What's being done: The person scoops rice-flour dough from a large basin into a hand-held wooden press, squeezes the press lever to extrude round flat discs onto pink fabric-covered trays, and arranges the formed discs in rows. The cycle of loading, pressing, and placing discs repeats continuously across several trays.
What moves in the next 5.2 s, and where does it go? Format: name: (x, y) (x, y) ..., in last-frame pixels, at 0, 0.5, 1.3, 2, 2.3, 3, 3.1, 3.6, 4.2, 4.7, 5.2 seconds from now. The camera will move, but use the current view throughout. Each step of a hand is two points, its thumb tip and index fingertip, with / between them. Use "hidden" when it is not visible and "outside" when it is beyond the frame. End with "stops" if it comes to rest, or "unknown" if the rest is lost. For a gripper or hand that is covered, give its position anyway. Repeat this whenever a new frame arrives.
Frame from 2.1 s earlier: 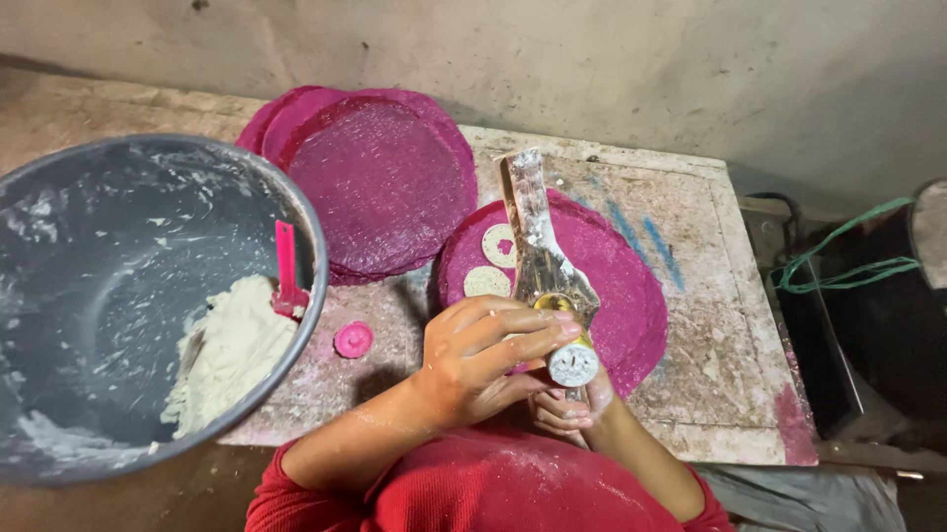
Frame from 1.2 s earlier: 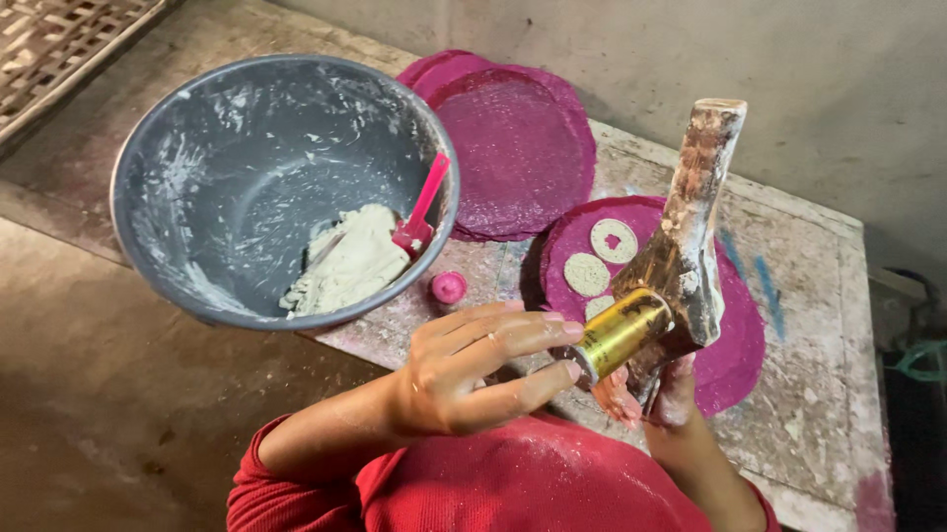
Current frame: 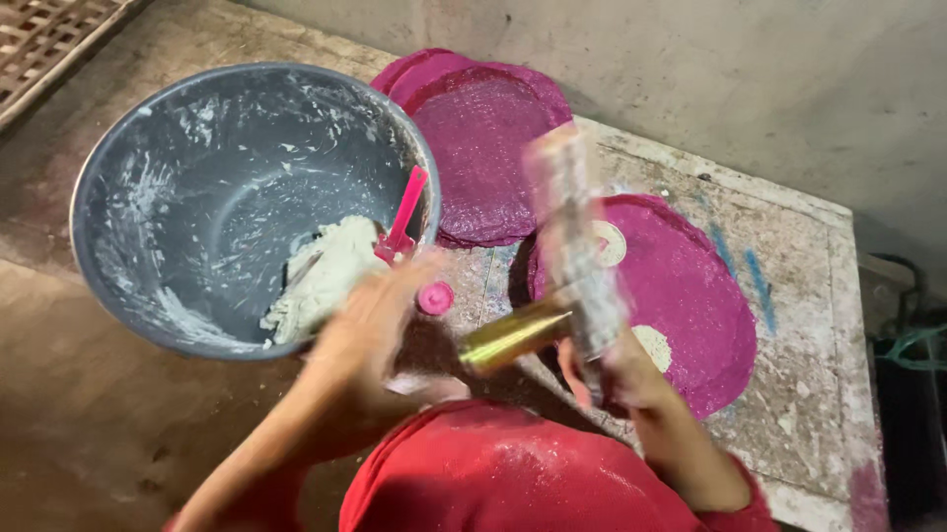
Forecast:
wooden dough press with brass cylinder: (577, 281) (516, 445) (356, 284) (159, 259) (159, 259) (159, 261) (157, 262) (172, 257) (210, 256) (156, 225) (189, 211)
dough-covered metal knife: (303, 267) (303, 267) hidden hidden hidden (326, 253) (335, 277) (320, 256) (274, 242) (239, 204) (284, 205)
left hand: (445, 373)/(426, 282) (493, 456)/(512, 396) (361, 353)/(361, 336) (218, 283)/(182, 268) (200, 266)/(143, 237) (191, 259)/(120, 238) (192, 258)/(117, 236) (218, 257)/(164, 219) (266, 271)/(243, 234) (222, 237)/(170, 196) (233, 230)/(194, 202)
right hand: (603, 362)/(552, 338) (585, 455)/(589, 407) (420, 244)/(391, 193) (266, 272)/(252, 255) (187, 293)/(171, 276) (367, 260)/(335, 250) (370, 282)/(348, 274) (362, 246)/(358, 252) (355, 241)/(337, 232) (324, 226)/(306, 202) (332, 233)/(313, 211)

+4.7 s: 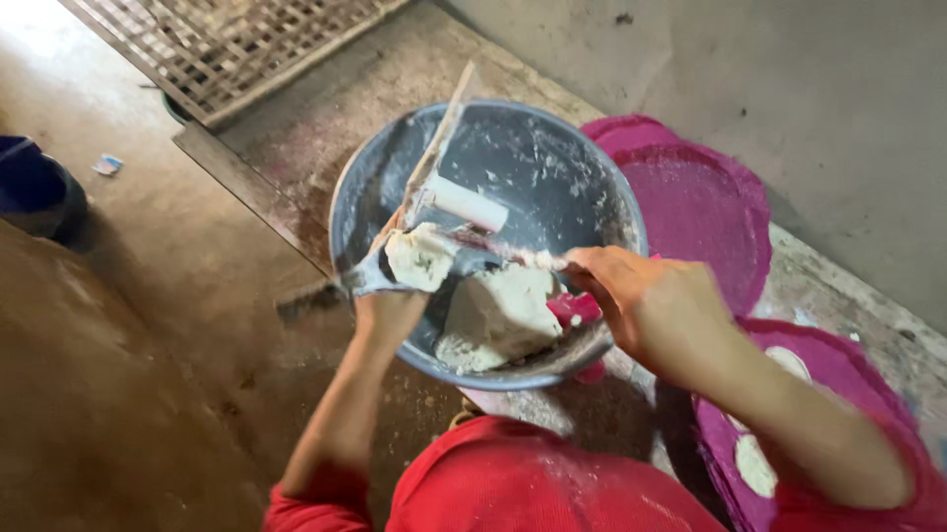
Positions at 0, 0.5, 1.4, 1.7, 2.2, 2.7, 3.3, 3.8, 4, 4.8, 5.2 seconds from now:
wooden dough press with brass cylinder: (414, 236) (433, 228) (417, 260) (447, 268) (426, 244) (398, 215) (721, 414) (780, 512) (812, 468) (860, 368) (872, 369)
dough-covered metal knife: (511, 251) (509, 245) (494, 279) (497, 278) (434, 229) (466, 265) (473, 301) (478, 330) stops
left hand: (462, 265)/(432, 214) (460, 254)/(441, 222) (456, 295)/(448, 265) (482, 297)/(481, 246) (447, 259)/(418, 206) (423, 229)/(379, 183) (644, 462)/(656, 427) outside/(795, 530) outside/(850, 509) (827, 260)/(846, 267) (849, 251)/(872, 265)
right hand: (576, 295)/(568, 269) (541, 284)/(529, 257) (581, 303)/(568, 288) (549, 291)/(530, 266) (507, 282)/(493, 256) (506, 303)/(491, 273) (906, 398)/(788, 295) outside/(910, 528) outside/(826, 511) (906, 439)/(852, 467) (912, 436)/(854, 459)

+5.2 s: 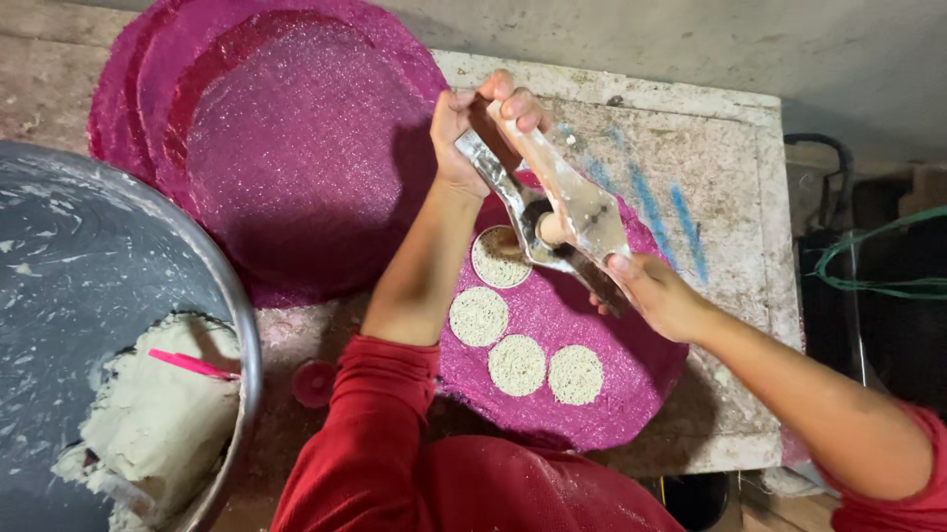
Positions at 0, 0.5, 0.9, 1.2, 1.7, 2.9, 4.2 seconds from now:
wooden dough press with brass cylinder: (559, 219) (598, 229) (677, 292) (692, 306) (742, 317) (739, 340) (487, 280)
white plastic ring mold: (502, 256) (502, 256) (501, 258) (502, 256) (49, 272) (456, 312) (456, 312)
round pink mesh tray: (562, 313) (562, 313) (562, 313) (562, 313) (562, 313) (537, 281) (535, 285)
left hand: (468, 98)/(496, 105) (479, 243)/(472, 208) (473, 252)/(463, 210) (505, 270)/(473, 203) (82, 286)/(29, 237) (440, 302)/(433, 281) (358, 218)/(378, 212)
right hand: (618, 261)/(595, 294) (644, 292)/(592, 279) (710, 384)/(639, 308) (720, 400)/(653, 326) (756, 407)/(685, 331) (751, 441)/(682, 357) (563, 296)/(568, 342)

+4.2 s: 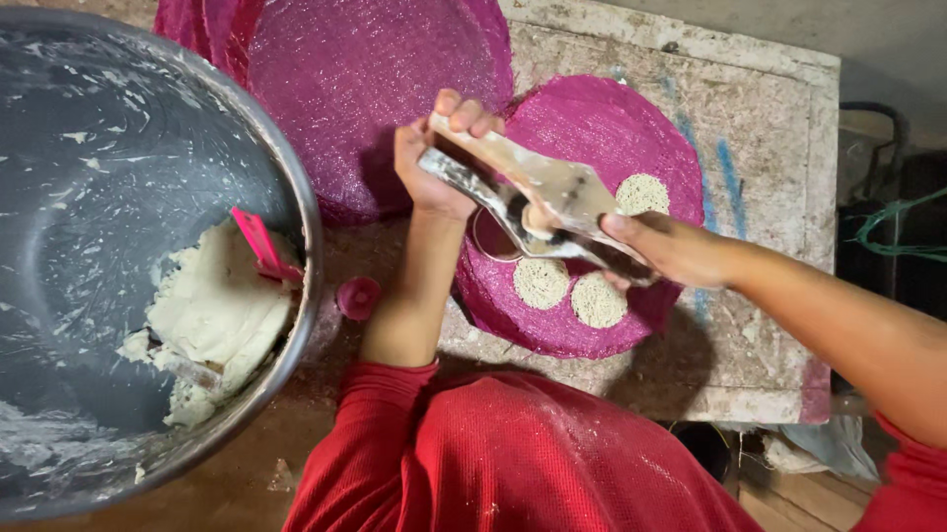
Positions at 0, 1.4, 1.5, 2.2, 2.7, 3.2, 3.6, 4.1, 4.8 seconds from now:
wooden dough press with brass cylinder: (540, 199) (529, 187) (536, 185) (768, 232) (834, 314) (633, 227) (611, 221) (600, 202) (633, 192)
white plastic ring mold: (499, 235) (499, 235) (499, 235) (515, 228) (593, 238) stops
left hand: (422, 124)/(443, 118) (429, 94)/(448, 103) (428, 95)/(448, 102) (500, 267)/(502, 171) (582, 253)/(595, 171) (523, 109)/(563, 144) (501, 115)/(532, 151) (501, 89)/(531, 127) (544, 83)/(575, 107)
right hand: (613, 221)/(609, 274) (585, 212)/(587, 246) (585, 211)/(585, 240) (804, 314)/(721, 259) (853, 387)/(778, 321) (687, 250)/(675, 299) (661, 239)/(665, 279) (648, 228)/(647, 256) (684, 215)/(676, 236)

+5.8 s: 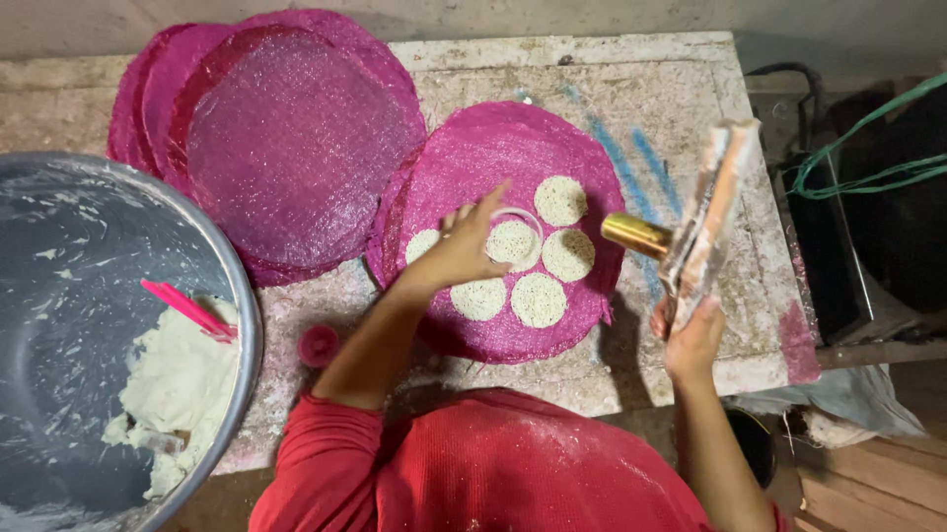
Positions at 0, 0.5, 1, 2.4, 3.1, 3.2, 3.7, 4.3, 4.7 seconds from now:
wooden dough press with brass cylinder: (698, 236) (462, 365) outside outside outside outside (71, 467) outside outside
white plastic ring mold: (512, 239) (458, 201) stops
dough-covered metal knife: (157, 440) (157, 440) hidden hidden (190, 440) (132, 449) (87, 479) (124, 348) (133, 370)
left hand: (509, 276)/(499, 181) (478, 419)/(514, 342) outside/(326, 527) outside outside outside (113, 459)/(78, 430) outside outside
right hand: (719, 297)/(667, 300) (549, 418)/(574, 366) outside/(418, 518) (139, 375)/(160, 351) (200, 434)/(190, 428) (138, 453)/(130, 444) (102, 483)/(89, 475) (166, 383)/(137, 365) (155, 392)/(152, 368)

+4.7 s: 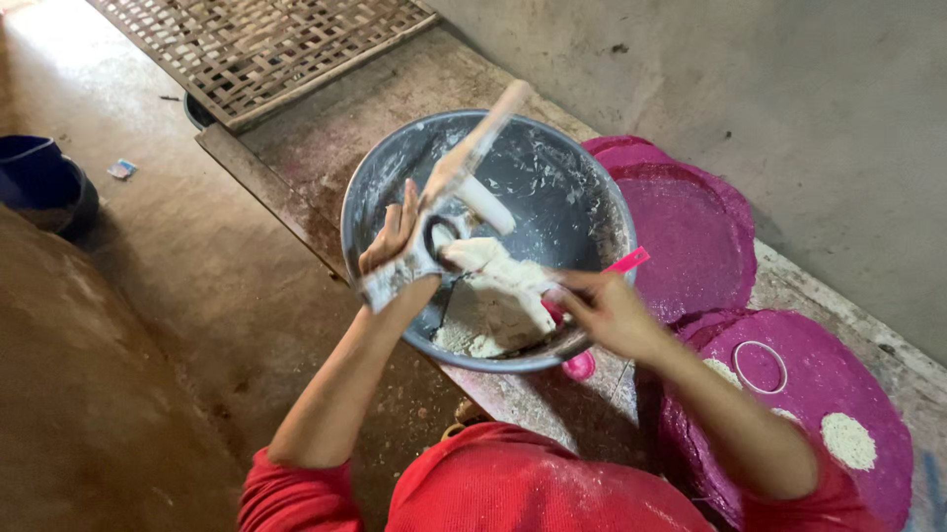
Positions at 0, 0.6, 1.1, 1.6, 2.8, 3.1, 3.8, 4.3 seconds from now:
wooden dough press with brass cylinder: (436, 225) (447, 260) (465, 283) (451, 269) (418, 198) (670, 375) (790, 478) outside
round pink mesh tray: (792, 418) (792, 418) (792, 418) (792, 418) (792, 418) (792, 418) (792, 418) (754, 415)
dough-covered metal knife: (518, 275) (505, 270) (494, 275) (484, 280) (442, 317) stops
left hand: (457, 241)/(433, 193) (474, 293)/(468, 272) (489, 310)/(491, 270) (474, 284)/(459, 242) (441, 250)/(442, 229) (613, 416)/(627, 372) (786, 526)/(785, 508) (755, 324)/(748, 302)
right hand: (554, 298)/(550, 284) (569, 282)/(556, 274) (519, 305)/(514, 294) (534, 286)/(511, 273) (512, 296)/(498, 251) (795, 358)/(733, 272) outside/(900, 481) outside

